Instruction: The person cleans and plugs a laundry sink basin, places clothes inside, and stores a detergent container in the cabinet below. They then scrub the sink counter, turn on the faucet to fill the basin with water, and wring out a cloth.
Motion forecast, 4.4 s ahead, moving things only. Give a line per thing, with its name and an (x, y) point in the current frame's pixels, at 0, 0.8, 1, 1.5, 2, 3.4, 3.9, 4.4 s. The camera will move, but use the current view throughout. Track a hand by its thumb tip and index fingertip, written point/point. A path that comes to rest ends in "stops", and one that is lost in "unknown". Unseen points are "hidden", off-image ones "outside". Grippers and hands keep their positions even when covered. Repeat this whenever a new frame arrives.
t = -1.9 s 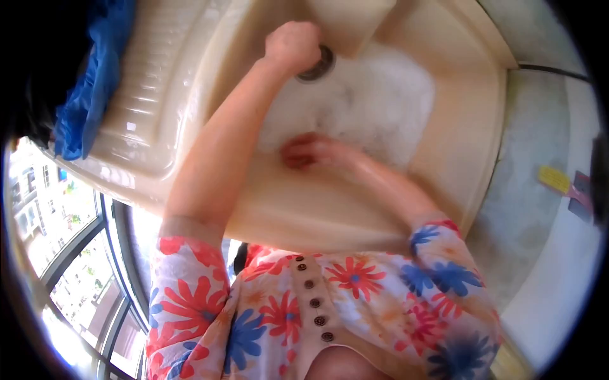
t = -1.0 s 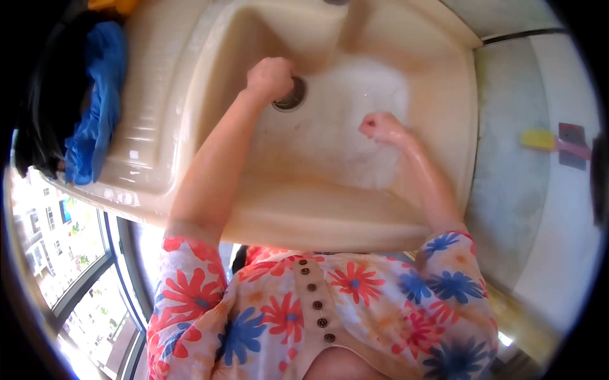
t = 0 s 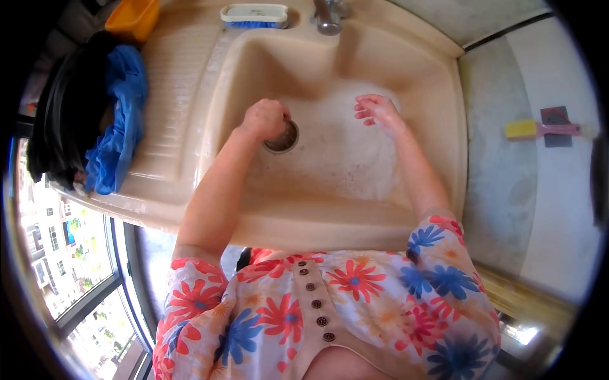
chrome gooseneck faucet: (327, 15) (327, 15) (327, 15) (328, 13) outside (338, 11) (335, 16) (332, 19)
right hand: (362, 101)/(358, 102) (354, 152)/(354, 153) (361, 110)/(356, 112) outside (320, 7)/(311, 14) outside unknown

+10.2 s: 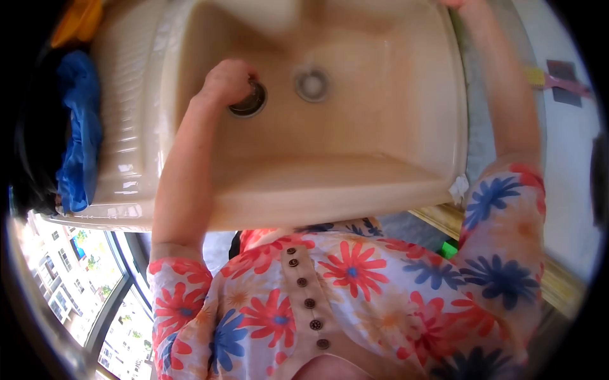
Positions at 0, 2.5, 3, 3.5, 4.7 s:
metal drain strainer basket: (247, 98) hidden hidden (313, 83) (313, 83)

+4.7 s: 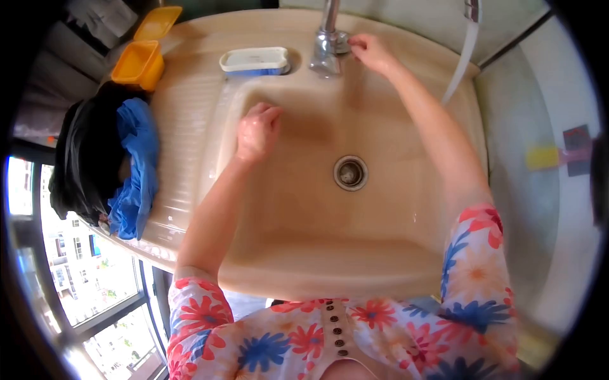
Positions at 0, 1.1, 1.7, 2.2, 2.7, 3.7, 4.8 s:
round gray drain plug: (342, 42) (342, 42) (342, 42) (342, 42) (342, 42) (333, 40) (300, 136)
left hand: (274, 118)/(280, 112) (261, 96)/(268, 85) unknown
right hand: (352, 50)/(348, 45) outside unknown

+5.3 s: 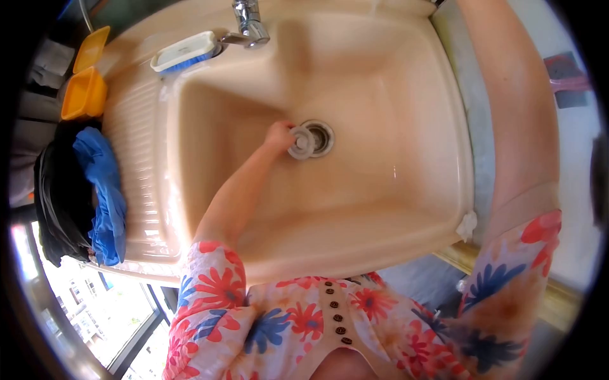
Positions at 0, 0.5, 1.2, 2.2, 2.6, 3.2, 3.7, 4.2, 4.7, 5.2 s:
round gray drain plug: (269, 140) (289, 155) (290, 152) (282, 173) stops
white scrub brush with blue bristles: (186, 53) (186, 53) (186, 53) (174, 53) (301, 149) (359, 168) (362, 163) (365, 162) stops

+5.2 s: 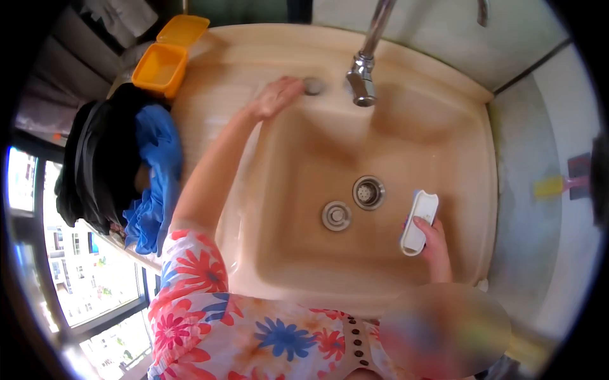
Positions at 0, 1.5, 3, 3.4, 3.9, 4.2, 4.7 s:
round gray drain plug: (336, 216) (336, 216) (373, 191) (367, 190) (375, 190) (367, 191) (368, 191)
white scrub brush with blue bristles: (419, 222) (314, 58) hidden hidden hidden hidden hidden
left hand: (300, 86)/(300, 78) (307, 72)/(310, 39) (285, 138)/(287, 115) (286, 141)/(285, 121) (286, 141)/(284, 122) (283, 140)/(280, 124) (291, 140)/(288, 123)
right hand: (416, 219)/(415, 213) (459, 129)/(471, 113) (372, 190)/(377, 188) (367, 193)/(373, 186) (372, 191)/(379, 183) (366, 192)/(372, 185) (367, 194)/(374, 186)

